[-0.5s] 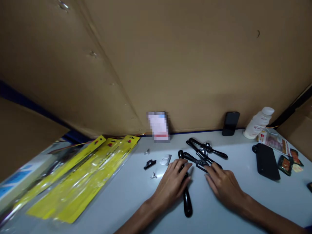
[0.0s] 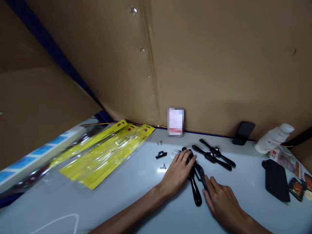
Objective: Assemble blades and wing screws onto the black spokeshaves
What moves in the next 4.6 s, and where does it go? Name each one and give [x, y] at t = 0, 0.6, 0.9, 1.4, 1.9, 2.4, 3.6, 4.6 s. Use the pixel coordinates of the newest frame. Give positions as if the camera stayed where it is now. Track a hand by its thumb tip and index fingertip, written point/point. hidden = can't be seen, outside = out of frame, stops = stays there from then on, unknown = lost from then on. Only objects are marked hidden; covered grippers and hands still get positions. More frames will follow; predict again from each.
black spokeshave: [192, 177] [178, 181] [163, 180] [161, 162] stops
black spokeshave: [199, 173] [186, 181] [172, 179] [167, 170] stops
black spokeshave: [211, 157] [210, 157] [208, 161] [200, 171] [199, 172] [200, 174] [202, 176] [202, 174]
slotted steel blade: hidden [167, 173] [152, 172] [147, 167] stops
left hand: [190, 165]/[197, 157] [192, 177]/[203, 166] [181, 177]/[191, 161] [193, 171]/[199, 164] [198, 169]/[194, 169] [198, 169]/[193, 171] [197, 173]/[197, 177] [200, 175]/[203, 175]
right hand: [204, 190]/[202, 176] [225, 168]/[218, 162] [219, 171]/[214, 170] [207, 182]/[203, 178] [213, 179]/[211, 179] [205, 183]/[204, 179] [204, 188]/[203, 181] [204, 189]/[203, 183]

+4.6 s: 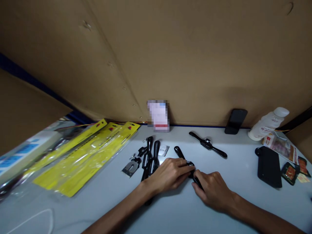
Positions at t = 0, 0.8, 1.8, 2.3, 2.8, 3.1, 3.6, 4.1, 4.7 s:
black spokeshave: [190, 169] [189, 170] [189, 170] [191, 168] [193, 169] [191, 167] [191, 165] [191, 165] [193, 162]
left hand: [189, 170]/[193, 169] [188, 168]/[184, 171] [192, 167]/[188, 165] [189, 166]/[190, 165] [189, 169]/[192, 167] [191, 169]/[193, 166] [190, 168]/[193, 166] [178, 159]/[181, 157] [187, 169]/[193, 168]
right hand: [195, 184]/[194, 178] [194, 183]/[193, 177] [197, 180]/[194, 176] [199, 179]/[198, 173] [199, 180]/[196, 172] [200, 179]/[196, 172] [200, 179]/[195, 170] [200, 178]/[197, 171] [200, 174]/[201, 172]

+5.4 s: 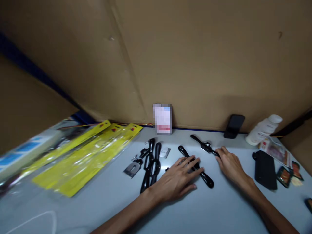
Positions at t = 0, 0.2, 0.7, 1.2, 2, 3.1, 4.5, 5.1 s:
black spokeshave: [195, 165] [189, 171] [182, 171] [192, 165] [183, 169] [199, 162] stops
black spokeshave: [206, 148] [208, 150] [205, 153] [205, 152] [204, 152] [215, 156] stops
left hand: [197, 185]/[205, 170] [196, 178]/[193, 176] [195, 176]/[199, 166] [196, 180]/[203, 162] [191, 172]/[190, 173] [192, 183]/[202, 172] [148, 144]/[151, 142] [172, 159]/[179, 153]
right hand: [219, 157]/[217, 155] [218, 161]/[216, 159] [214, 162]/[213, 160] [214, 159]/[214, 154] [213, 161]/[214, 158] [222, 164]/[216, 149] [212, 166]/[211, 149] [210, 171]/[210, 150]

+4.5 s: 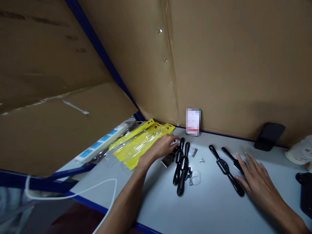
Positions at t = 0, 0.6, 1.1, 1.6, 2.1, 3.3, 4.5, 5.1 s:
black spokeshave: [223, 166] [223, 166] [223, 167] [221, 166] [220, 166] [214, 179] [215, 182] [215, 181]
slotted steel blade: [195, 177] [195, 177] [195, 177] [195, 177] [197, 181] [216, 177] [216, 181] [216, 180]
left hand: [179, 143]/[180, 141] [198, 159]/[204, 156] [201, 160]/[201, 162] [197, 175]/[197, 167] [194, 176]/[199, 173] [214, 172]/[215, 173] [214, 174]/[216, 177] [191, 148]/[191, 151]
right hand: [238, 177]/[237, 158] [235, 181]/[237, 158] [229, 179]/[230, 176] [232, 178]/[230, 175] [231, 179]/[228, 177] [233, 191]/[227, 193] [237, 197]/[224, 186] [238, 202]/[218, 185]

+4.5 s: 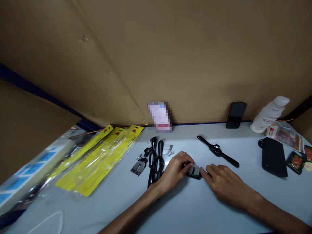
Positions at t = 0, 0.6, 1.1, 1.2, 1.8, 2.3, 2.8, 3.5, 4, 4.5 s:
black blade cap: [162, 175] [162, 175] [160, 176] [160, 175] [165, 176] [179, 172] [194, 167] [192, 167] [195, 166] [196, 166]
left hand: [191, 164]/[193, 166] [162, 146]/[164, 148] [161, 170]/[164, 166] [159, 179]/[164, 169] [160, 174]/[163, 177] [176, 171]/[181, 170] [189, 165]/[188, 163] [174, 152]/[179, 155] [169, 152]/[172, 151] [169, 155]/[170, 152]
right hand: [214, 177]/[201, 172] [215, 180]/[197, 172] [219, 178]/[201, 170] [219, 178]/[201, 170] [217, 178]/[200, 170] [215, 177]/[201, 170] [204, 172]/[200, 167] [200, 166]/[201, 171] [211, 175]/[212, 172] [213, 173]/[212, 172]

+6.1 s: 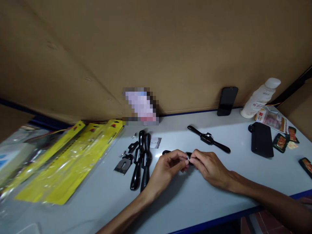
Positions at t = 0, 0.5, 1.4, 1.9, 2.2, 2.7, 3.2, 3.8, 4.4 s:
left hand: [189, 160]/[189, 160] [184, 156]/[186, 158] [188, 155]/[190, 158] [186, 157]/[189, 159] [187, 159]/[190, 161] [187, 158]/[191, 159] [186, 158]/[189, 159] [187, 159]/[190, 160] [186, 155]/[189, 157]
right hand: [191, 159]/[190, 166] [205, 161]/[202, 162] [204, 163]/[198, 164] [198, 165]/[192, 159] [198, 165]/[192, 159] [198, 165]/[194, 161] [199, 163]/[196, 162] stops

